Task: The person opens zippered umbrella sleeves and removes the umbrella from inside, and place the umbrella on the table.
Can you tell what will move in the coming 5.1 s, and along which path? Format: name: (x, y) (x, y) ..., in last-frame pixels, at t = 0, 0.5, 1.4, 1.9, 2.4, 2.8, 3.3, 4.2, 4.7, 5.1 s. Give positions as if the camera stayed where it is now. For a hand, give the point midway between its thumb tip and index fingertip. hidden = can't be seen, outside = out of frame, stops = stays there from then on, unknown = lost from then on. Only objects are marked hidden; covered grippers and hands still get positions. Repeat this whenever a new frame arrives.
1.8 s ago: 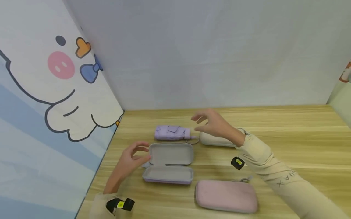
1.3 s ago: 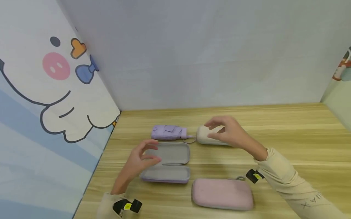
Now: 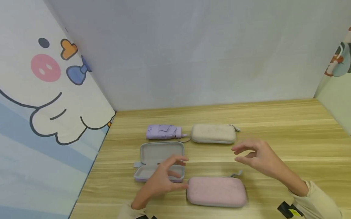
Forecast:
left hand: (185, 168) (194, 179) (200, 186) (200, 186) (201, 187) (203, 185) stops
right hand: (227, 152) (232, 165) (228, 172) (229, 173) (232, 173) (236, 171) (238, 173) (241, 176) (243, 179) (245, 182)

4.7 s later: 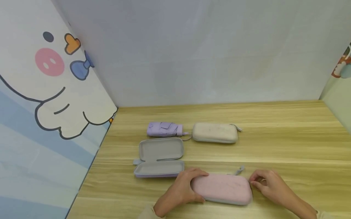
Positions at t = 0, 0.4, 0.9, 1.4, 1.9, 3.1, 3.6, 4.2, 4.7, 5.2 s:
right hand: (243, 179) (244, 181) (246, 183) (246, 186) (246, 189) (247, 195) (247, 198) (245, 200) (241, 200) (237, 197)

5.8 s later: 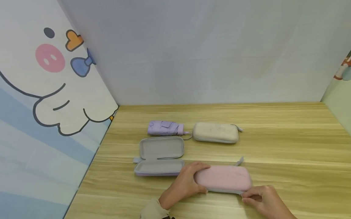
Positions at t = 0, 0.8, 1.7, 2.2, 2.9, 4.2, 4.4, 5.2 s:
right hand: (236, 194) (232, 193) (229, 192) (227, 191) (223, 191) (216, 191) (216, 191) (210, 191)

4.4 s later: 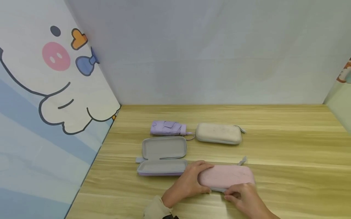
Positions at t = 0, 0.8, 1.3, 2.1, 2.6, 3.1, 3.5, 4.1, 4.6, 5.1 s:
left hand: (209, 174) (207, 172) (208, 173) (210, 179) (212, 180) (212, 181) (213, 182) (215, 184) (212, 177) (221, 180)
right hand: (219, 192) (213, 192) (212, 192) (210, 195) (212, 197) (212, 198) (212, 201) (211, 202) (213, 204) (215, 205)

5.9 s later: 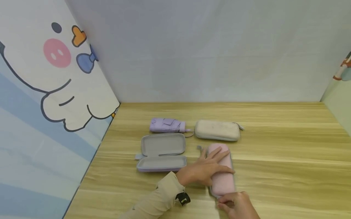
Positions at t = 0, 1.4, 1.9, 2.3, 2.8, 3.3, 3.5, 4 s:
left hand: (216, 172) (203, 153) (204, 159) stops
right hand: (213, 200) (229, 190) (239, 183) (237, 181) (231, 180) (228, 179) (227, 179) (223, 179)

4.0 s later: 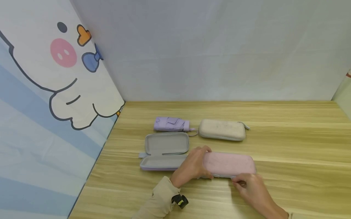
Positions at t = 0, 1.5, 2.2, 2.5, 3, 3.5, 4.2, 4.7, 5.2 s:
pink zippered umbrella case: (228, 165) (227, 162) (230, 171) (229, 174) stops
pink folded umbrella: hidden hidden (228, 161) (228, 161) (228, 161) (227, 161) (231, 160) (240, 156) (262, 155)
left hand: (208, 161) (210, 148) (211, 165) (210, 169) (209, 172) stops
right hand: (227, 179) (221, 164) (238, 155) (235, 159) (234, 159) (234, 158) (240, 157) (251, 155) (275, 155)

